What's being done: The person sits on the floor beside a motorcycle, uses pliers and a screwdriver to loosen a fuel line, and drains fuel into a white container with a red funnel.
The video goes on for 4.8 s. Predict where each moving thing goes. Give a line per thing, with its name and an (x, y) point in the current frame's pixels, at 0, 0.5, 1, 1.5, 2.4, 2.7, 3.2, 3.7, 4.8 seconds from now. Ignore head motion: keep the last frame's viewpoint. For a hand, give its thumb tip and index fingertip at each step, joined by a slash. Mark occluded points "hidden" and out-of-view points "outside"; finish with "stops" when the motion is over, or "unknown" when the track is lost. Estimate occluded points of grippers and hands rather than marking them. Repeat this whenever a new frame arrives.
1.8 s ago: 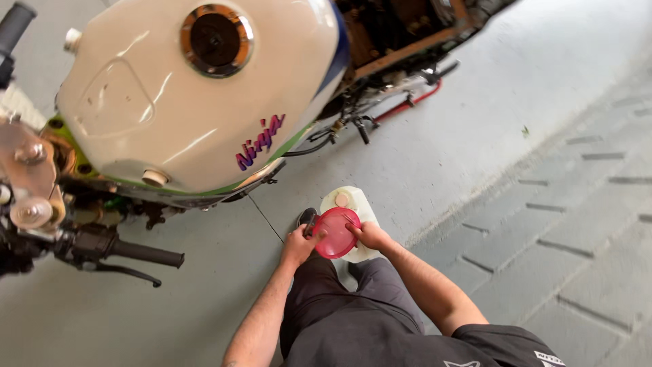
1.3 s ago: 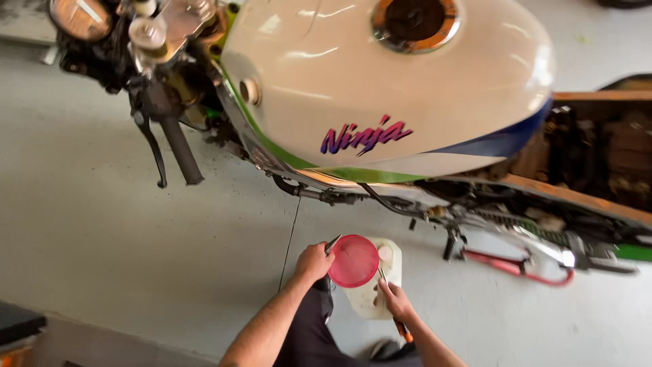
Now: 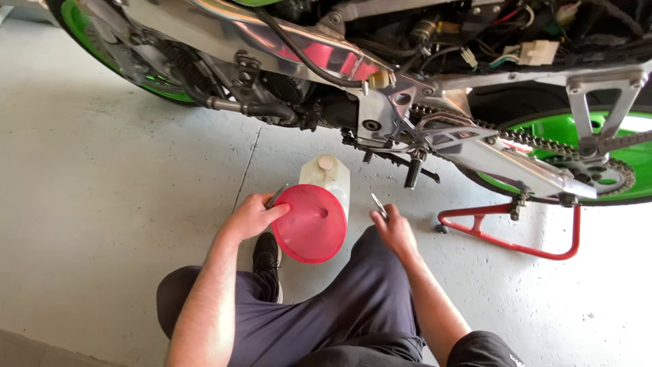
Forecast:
red plastic funnel: (309, 223) (326, 239) (337, 244) (362, 229) (433, 238) (426, 238) stops
white plastic jug: (326, 181) (326, 181) (326, 181) (326, 181) (326, 181) (319, 195) (311, 209) (308, 212) (311, 216)
small white screw cap: (325, 162) (325, 162) (325, 162) (325, 162) (325, 162) (321, 163) (337, 180) (335, 181) (342, 204)
needle-nose pliers: (276, 197) (293, 212) (306, 216) (334, 206) (315, 192) (317, 201) (307, 203) (303, 200) (303, 200)
orange and black screwdriver: (382, 209) (408, 278) (397, 250) hidden hidden hidden hidden hidden hidden
orange and black screwdriver: (379, 211) (405, 279) (395, 252) hidden hidden hidden hidden hidden hidden
left hand: (290, 211)/(279, 220) (305, 224)/(293, 236) (318, 227)/(305, 236) (341, 209)/(328, 222) (326, 202)/(312, 207) (323, 215)/(311, 212) (303, 219)/(303, 213) (298, 204)/(299, 212) (299, 203)/(303, 210)
right hand: (371, 213)/(380, 213) (400, 255)/(400, 262) (395, 257)/(402, 256) (396, 246)/(384, 233) (440, 254)/(446, 255) (423, 248)/(432, 255) (405, 217)/(406, 218) (324, 191)/(344, 175) (331, 214)/(343, 203)

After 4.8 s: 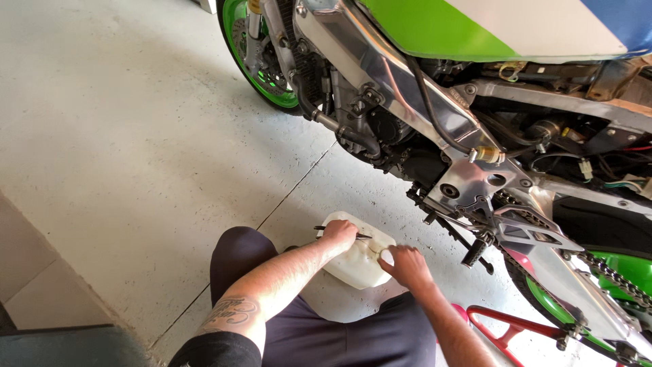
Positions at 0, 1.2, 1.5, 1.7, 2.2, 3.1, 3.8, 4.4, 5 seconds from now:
white plastic jug: (357, 253) (356, 253) (358, 253) (357, 252) (359, 252) (373, 262) (365, 263) stops
small white screw cap: (387, 255) (386, 257) (388, 258) (387, 257) (390, 257) (457, 337) outside outside outside
needle-nose pliers: (354, 234) (357, 235) (358, 236) (359, 235) (360, 236) (375, 259) (368, 248) (377, 249) (413, 263)
left hand: (349, 235)/(348, 244) (352, 236)/(349, 244) (354, 236)/(351, 243) (354, 236)/(352, 243) (354, 236)/(352, 244) (373, 270)/(362, 264) (370, 261)/(360, 266) (382, 257)/(376, 258) (419, 267)/(418, 272)
right hand: (376, 260)/(389, 254) (386, 267)/(382, 255) (379, 264)/(392, 257) (382, 270)/(384, 245) (381, 261)/(397, 254) (442, 327)/(449, 341) outside (442, 363)/outside (398, 285)/(386, 293)

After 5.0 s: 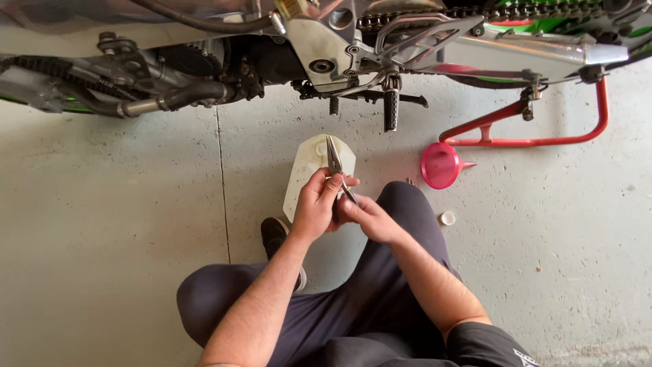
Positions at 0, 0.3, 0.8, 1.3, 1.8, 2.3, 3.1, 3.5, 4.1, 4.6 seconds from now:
needle-nose pliers: (336, 171) (305, 139) (274, 70) (275, 67) (277, 59) (272, 59) (277, 66) (272, 64) (279, 60) (276, 59)
left hand: (340, 174)/(347, 176) (317, 136)/(321, 137) (282, 85)/(288, 83) (300, 82)/(289, 83) (289, 74)/(284, 70) (287, 65)/(293, 73) (304, 90)/(297, 100) (303, 91)/(290, 100) (306, 89)/(302, 94) (305, 91)/(298, 98)
right hand: (339, 203)/(337, 216) (316, 172)/(316, 180) (290, 121)/(280, 124) (292, 98)/(292, 100) (287, 99)/(278, 85) (291, 89)/(280, 80) (399, 186)/(394, 188) (433, 224)/(437, 235) (417, 220)/(423, 222) (418, 214)/(424, 224)

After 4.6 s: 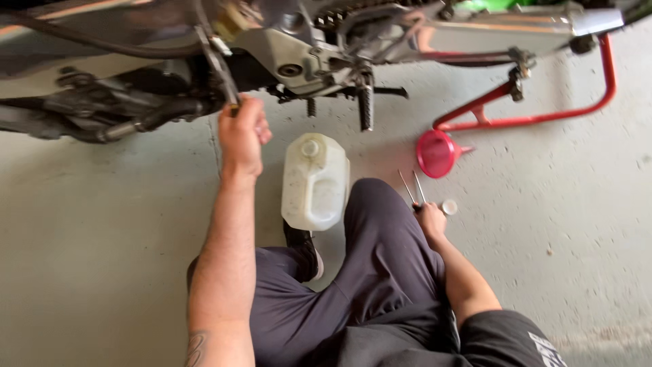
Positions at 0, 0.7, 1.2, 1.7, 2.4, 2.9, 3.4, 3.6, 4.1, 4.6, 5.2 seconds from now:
needle-nose pliers: (223, 74) (209, 74) (211, 81) (213, 81) (218, 80) (221, 78) (219, 76) (218, 76) (220, 77) (221, 77) (225, 76)
orange and black screwdriver: (425, 203) (296, 136) (283, 127) (280, 128) (282, 125) (286, 124) (287, 125) (286, 125) (285, 125) (287, 127) (290, 125)
left hand: (260, 103)/(253, 111) (248, 107)/(240, 119) (247, 104)/(238, 121) (249, 103)/(240, 118) (252, 106)/(246, 118) (250, 105)/(253, 114) (249, 104)/(252, 115) (249, 104)/(251, 115) (250, 104)/(254, 115) stops
right hand: (414, 205)/(421, 214) (318, 160)/(303, 147) (299, 157)/(298, 136) (304, 159)/(294, 137) (300, 136)/(284, 151) (302, 138)/(289, 144) (308, 136)/(288, 155) (305, 137)/(284, 148) (303, 137)/(283, 148) (308, 133)/(291, 151) (306, 137)/(287, 140)

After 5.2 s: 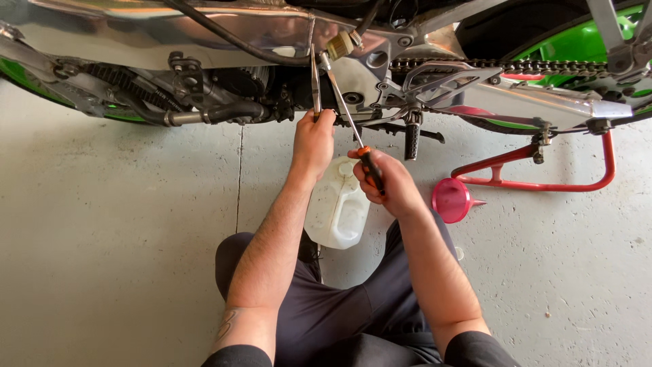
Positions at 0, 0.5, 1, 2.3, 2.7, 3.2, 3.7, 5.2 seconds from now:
right hand: (372, 153)/(351, 154) (364, 148)/(364, 128) (372, 146)/(351, 152) (377, 144)/(355, 157) (365, 149)/(366, 145) (374, 150)/(358, 163) (366, 156)/(374, 142) (378, 162)/(358, 150)

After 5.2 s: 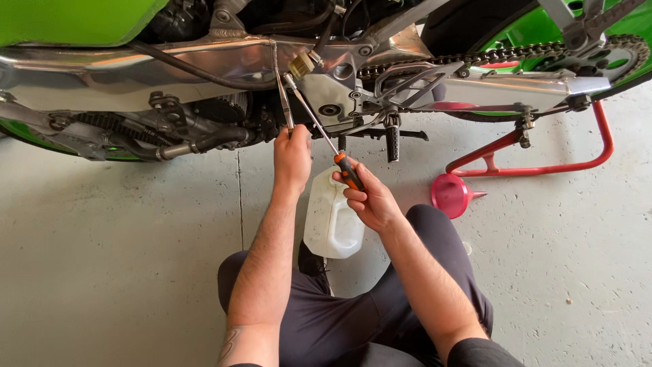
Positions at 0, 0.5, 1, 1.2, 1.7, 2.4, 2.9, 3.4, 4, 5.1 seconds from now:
right hand: (359, 166)/(340, 156) (357, 162)/(336, 169) (344, 171)/(347, 155) (366, 163)/(347, 160) (345, 164)/(350, 143) (347, 163)/(352, 153) (362, 154)/(344, 170) (353, 157)/(333, 167) (351, 153)/(329, 168) (350, 153)/(335, 169)

